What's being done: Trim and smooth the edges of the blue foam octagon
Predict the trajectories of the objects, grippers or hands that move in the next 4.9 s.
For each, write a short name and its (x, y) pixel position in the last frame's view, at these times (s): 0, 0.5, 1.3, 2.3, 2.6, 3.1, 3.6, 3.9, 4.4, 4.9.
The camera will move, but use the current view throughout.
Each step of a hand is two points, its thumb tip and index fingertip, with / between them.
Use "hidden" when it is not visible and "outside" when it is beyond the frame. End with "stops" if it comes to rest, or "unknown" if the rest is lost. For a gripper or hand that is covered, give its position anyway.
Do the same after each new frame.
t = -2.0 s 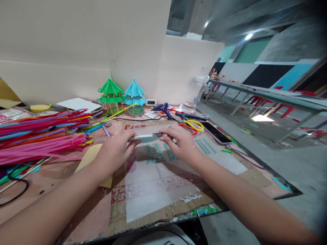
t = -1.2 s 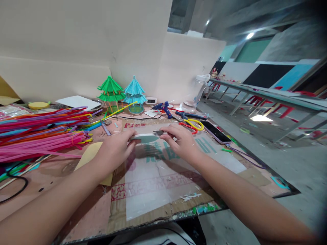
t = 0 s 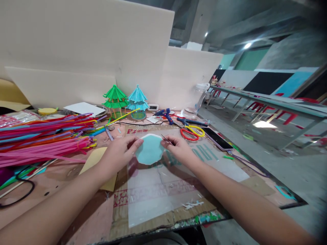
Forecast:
light blue foam octagon: (150, 149) (150, 150) (148, 146) (149, 148) (149, 148) (149, 148) (150, 147) (150, 146) (150, 148) (149, 142)
small metal thread snips: (167, 140) (166, 142) (162, 138) (160, 142) (160, 142) (158, 142) (160, 141) (165, 140) (168, 145) (168, 140)
left hand: (143, 141)/(140, 148) (145, 146)/(145, 143) (143, 145)/(142, 144) (144, 147)/(143, 145) (144, 148)/(143, 145) (142, 148)/(142, 146) (143, 147)/(142, 146) (145, 144)/(143, 144) (142, 143)/(145, 135) (140, 143)/(142, 142)
right hand: (160, 141)/(161, 145) (159, 143)/(159, 145) (164, 140)/(159, 137) (160, 145)/(155, 139) (160, 144)/(155, 140) (159, 145)/(154, 139) (161, 143)/(156, 139) (159, 144)/(159, 137) (158, 145)/(157, 149) (160, 143)/(159, 139)

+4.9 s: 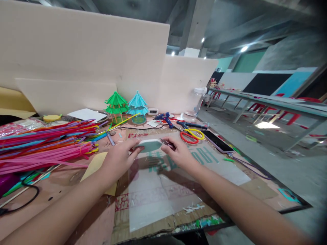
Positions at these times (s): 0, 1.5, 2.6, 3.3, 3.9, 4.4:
small metal thread snips: (168, 144) (159, 147) (162, 143) (158, 147) (158, 147) (160, 144)

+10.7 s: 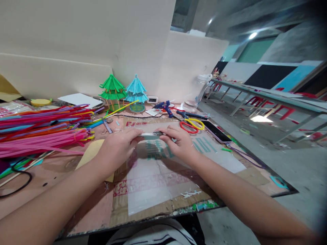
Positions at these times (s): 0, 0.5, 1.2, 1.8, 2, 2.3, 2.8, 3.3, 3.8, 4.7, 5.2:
small metal thread snips: (159, 133) (158, 137) (168, 131) (167, 130) (161, 130) (160, 134) (159, 135) (162, 130) (160, 134) (159, 135) (161, 132)
left hand: (138, 139)/(142, 136) (138, 139)/(142, 137) (145, 136)/(146, 128) (143, 136)/(144, 136) (140, 138)/(142, 137) (139, 139)/(143, 136) (139, 140)/(143, 137) (145, 139)/(145, 139) (144, 141)/(144, 141) (145, 141)/(144, 143) (144, 139)/(141, 143)
right hand: (160, 136)/(155, 132) (158, 139)/(154, 134) (160, 132)/(161, 135) (161, 132)/(159, 130) (163, 134)/(157, 128) (161, 136)/(156, 131) (160, 138)/(156, 134) (162, 133)/(158, 129) (161, 137)/(157, 131) (160, 138)/(156, 134) (162, 135)/(159, 131)

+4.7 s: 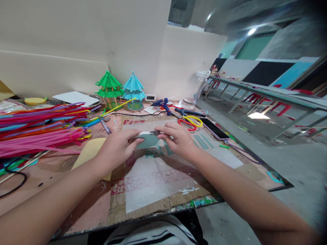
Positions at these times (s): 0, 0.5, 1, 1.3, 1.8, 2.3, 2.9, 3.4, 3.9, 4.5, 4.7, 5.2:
light blue foam octagon: (147, 140) (146, 139) (146, 139) (146, 138) (146, 136) (147, 136) (146, 130) (148, 136) (140, 121) (144, 123) (145, 130) (144, 137)
small metal thread snips: (157, 133) (158, 130) (156, 132) (163, 123) (163, 126) (164, 125) (164, 125) (167, 123) (166, 124) (173, 124) (172, 128) (160, 126)
left hand: (142, 139)/(142, 141) (141, 137)/(138, 141) (141, 139)/(142, 140) (143, 134)/(144, 132) (140, 126)/(140, 132) (141, 132)/(138, 131) (138, 122)/(136, 127) (145, 133)/(145, 131) (137, 125)/(135, 122) (144, 131)/(136, 122) (145, 133)/(140, 128) (146, 139)/(144, 129)
right hand: (157, 136)/(154, 131) (160, 132)/(156, 129) (157, 135)/(154, 131) (161, 124)/(158, 124) (157, 130)/(159, 134) (157, 129)/(159, 133) (157, 129)/(163, 136) (159, 126)/(162, 134) (162, 127)/(161, 124) (164, 124)/(163, 133) (160, 127)/(163, 133) (162, 128)/(155, 125)

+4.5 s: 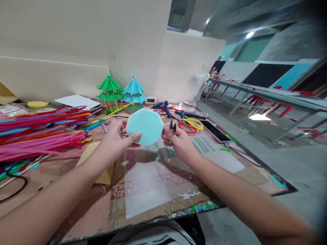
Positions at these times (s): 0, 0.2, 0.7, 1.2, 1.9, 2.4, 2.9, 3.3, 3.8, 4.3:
light blue foam octagon: (145, 127) (145, 134) (144, 141) (143, 138) (143, 138) (144, 139) stops
small metal thread snips: (173, 127) (172, 131) (160, 129) (158, 131) (157, 134) (157, 134) stops
left hand: (144, 134)/(136, 125) (145, 136)/(141, 131) (146, 142)/(144, 132) (142, 139)/(138, 138) (138, 140)/(137, 139) (141, 140)/(138, 139) (141, 140)/(137, 140) stops
right hand: (164, 128)/(163, 136) (160, 130)/(163, 136) (162, 131)/(155, 128) (162, 134)/(154, 130) (160, 136)/(154, 132) (160, 136)/(155, 131) (158, 135)/(153, 131) stops

